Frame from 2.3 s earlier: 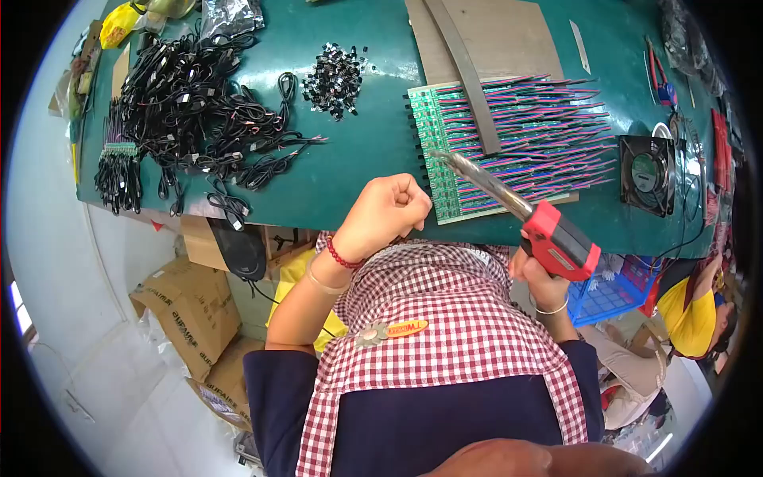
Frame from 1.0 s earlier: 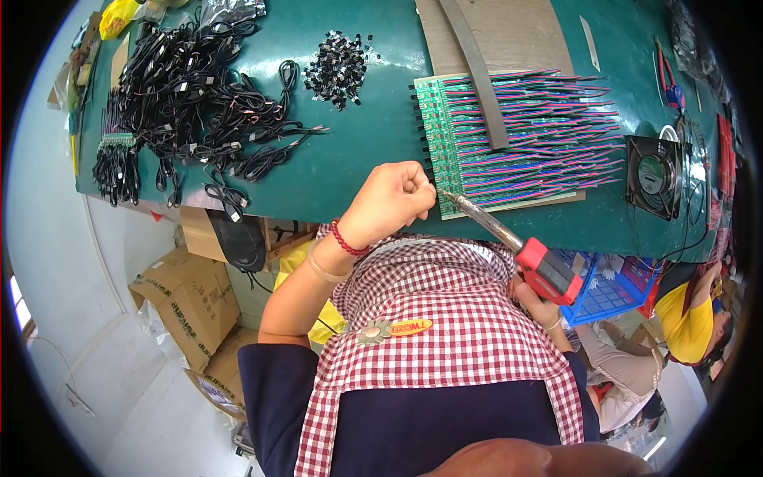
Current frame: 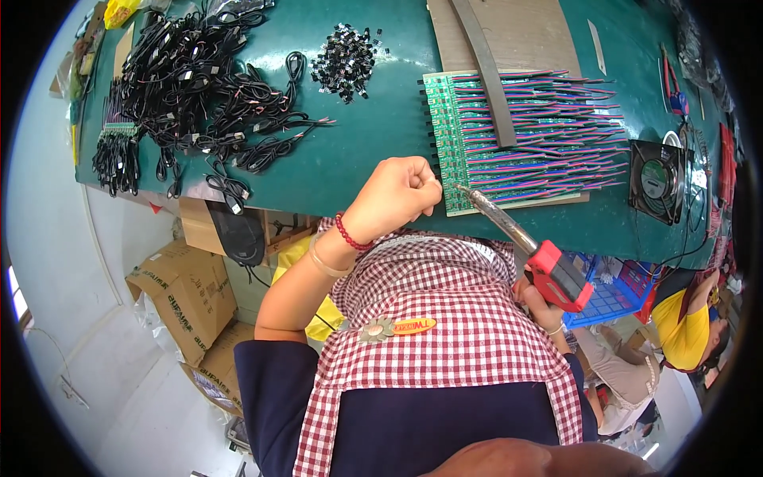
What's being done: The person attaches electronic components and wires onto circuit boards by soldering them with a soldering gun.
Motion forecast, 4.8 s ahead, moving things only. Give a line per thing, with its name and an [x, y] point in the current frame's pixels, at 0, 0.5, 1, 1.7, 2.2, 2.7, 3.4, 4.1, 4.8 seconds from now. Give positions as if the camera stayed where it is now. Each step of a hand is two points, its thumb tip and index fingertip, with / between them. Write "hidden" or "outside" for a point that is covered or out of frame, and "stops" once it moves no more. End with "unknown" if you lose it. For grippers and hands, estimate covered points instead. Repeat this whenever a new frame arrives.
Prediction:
red soldering gun: [546, 262] [540, 262] [539, 263] [557, 254] [586, 250] [588, 225] [518, 219] [552, 253] [540, 259]
small black electronic component: hidden hidden hidden hidden hidden hidden [473, 250] [441, 196] [442, 196]
left hand: [436, 191]/[429, 197] [438, 188]/[430, 195] [440, 187]/[431, 195] [439, 189]/[429, 195] [384, 47]/[376, 44] [409, 143]/[408, 137] [464, 253]/[465, 241] [438, 199]/[432, 204] [439, 198]/[433, 204]
right hand: [519, 291]/[521, 284] [516, 289]/[518, 282] [516, 290]/[517, 284] [530, 285]/[533, 254] [555, 273]/[560, 244] [546, 260]/[556, 221] [475, 254]/[481, 237] [525, 281]/[530, 254] [518, 287]/[520, 272]

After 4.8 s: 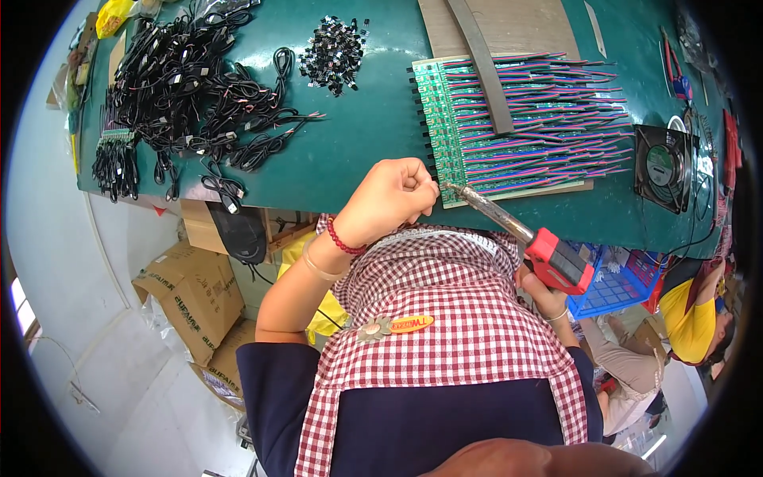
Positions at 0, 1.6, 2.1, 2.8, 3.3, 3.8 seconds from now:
red soldering gun: [544, 249] [570, 255] [703, 313] [701, 269] [685, 245] [552, 190]
left hand: [435, 190]/[429, 196] [435, 188]/[429, 196] [420, 188]/[413, 198] [364, 36]/[354, 35] [357, 66]/[351, 66] [471, 224]/[475, 220]
right hand: [521, 279]/[523, 263] [543, 283]/[546, 253] [689, 299]/[702, 274] [687, 261]/[693, 240] [657, 255]/[661, 218] [485, 230]/[495, 205]

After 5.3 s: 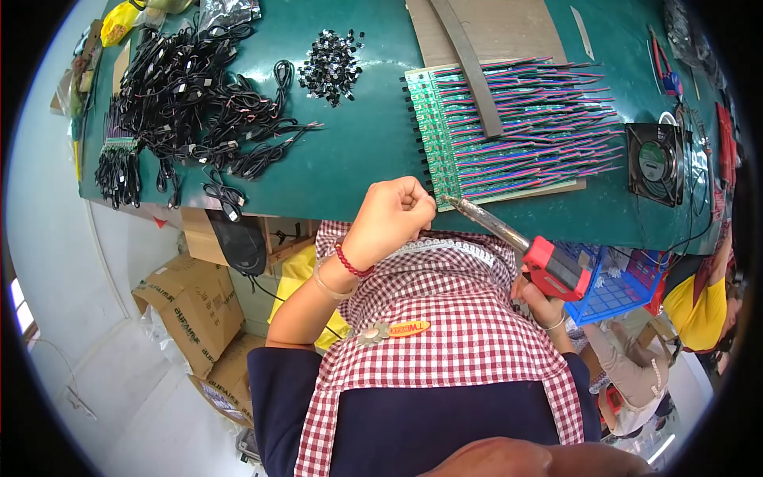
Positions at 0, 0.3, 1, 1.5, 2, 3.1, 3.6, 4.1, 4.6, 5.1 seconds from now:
red soldering gun: [541, 256] [537, 258] [539, 259] [539, 263] [543, 263] [542, 262] [550, 262] [613, 235] [611, 212] [614, 203]
coiled black USB cable: [225, 197] [225, 197] [225, 197] [225, 197] [225, 197] [225, 197] [225, 197] [225, 197] [230, 197] [334, 212]
right hand: [522, 290]/[521, 269] [518, 291]/[517, 283] [521, 290]/[518, 287] [518, 296]/[516, 293] [521, 295]/[519, 291] [520, 295]/[522, 267] [527, 292]/[528, 266] [581, 263]/[580, 222] [584, 237]/[580, 199] [583, 229]/[580, 189]

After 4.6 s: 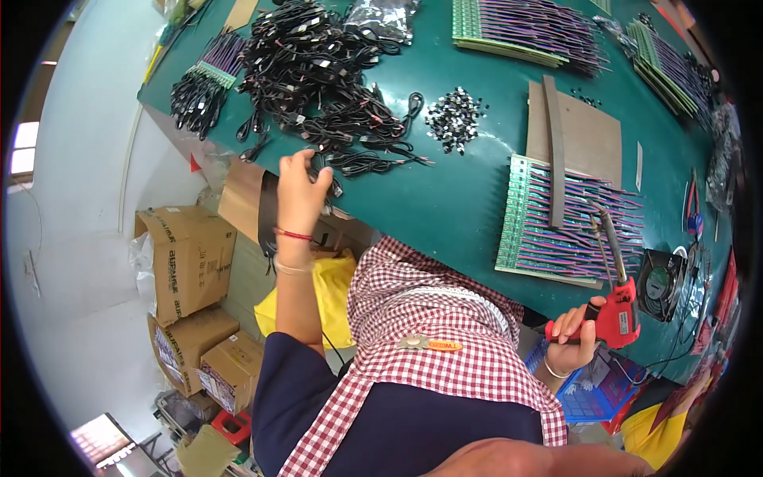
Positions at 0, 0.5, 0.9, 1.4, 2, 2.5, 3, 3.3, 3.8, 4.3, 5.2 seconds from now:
red soldering gun: [618, 308] [623, 299] [567, 249] [578, 252] [567, 244] [591, 256] [581, 251] [583, 257] [585, 257] [590, 261] [590, 264]
coiled black USB cable: [324, 181] [431, 236] [498, 305] [505, 297] [502, 251] [517, 153] [521, 152] [522, 155] [525, 160] [525, 161] hidden
left hand: [322, 171]/[307, 150] [424, 208]/[397, 179] [502, 298]/[494, 238] [508, 298]/[506, 295] [508, 249]/[507, 249] [512, 159]/[511, 156] [515, 162]/[512, 158] [517, 162]/[515, 158] [520, 165]/[517, 161] [520, 166]/[518, 162] [522, 172]/[520, 166]
right hand: [592, 322]/[597, 293] [596, 314]/[601, 284] [526, 285]/[537, 258] [531, 277]/[545, 256] [526, 273]/[545, 246] [569, 282]/[573, 264] [558, 280]/[563, 273] [560, 286]/[565, 271] [563, 285]/[566, 271] [567, 289]/[572, 269] [567, 291]/[571, 272]

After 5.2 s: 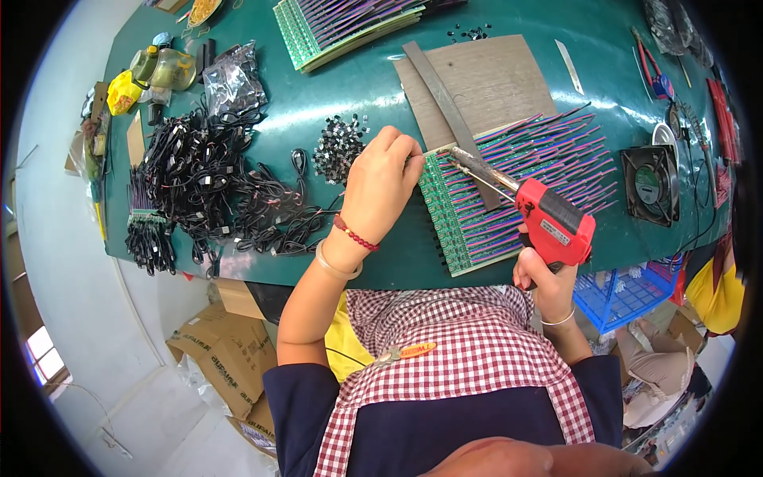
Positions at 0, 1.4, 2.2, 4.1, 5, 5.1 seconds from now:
red soldering gun: [540, 209] [552, 208] [541, 210] [517, 212] [558, 201] [558, 201]
left hand: [418, 161]/[411, 158] [408, 158]/[404, 153] [406, 154]/[399, 156] [404, 155]/[398, 153] [335, 206]/[327, 202] [336, 205]/[328, 203]
right hand: [524, 250]/[523, 226] [536, 248]/[533, 237] [523, 252]/[523, 235] [499, 249]/[500, 257] [528, 239]/[529, 214] [529, 239]/[529, 213]

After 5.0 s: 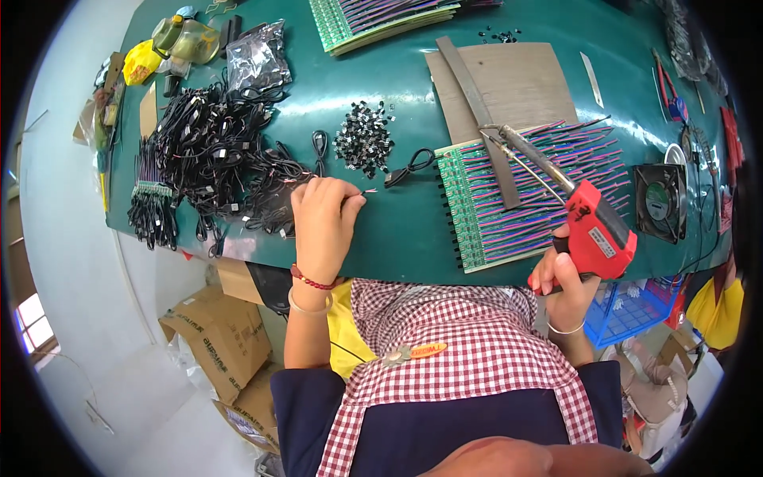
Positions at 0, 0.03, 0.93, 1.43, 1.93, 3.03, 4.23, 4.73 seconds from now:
red soldering gun: [588, 218] [588, 219] [513, 184] [520, 173] [560, 225] [553, 228] [557, 233] [565, 229]
coiled black USB cable: [353, 196] [353, 196] [382, 223] [382, 223] [364, 194] [361, 173] hidden [364, 177]
left hand: [358, 200]/[351, 194] [360, 198]/[352, 195] [474, 253]/[458, 239] [462, 240]/[460, 236] [436, 173]/[434, 168] [434, 161]/[434, 158] unknown
right hand: [556, 253]/[557, 229] [557, 253]/[558, 228] [479, 241]/[482, 222] [486, 226]/[492, 207] [536, 264]/[542, 238] [529, 266]/[536, 242] [529, 271]/[535, 249] [536, 266]/[541, 239]

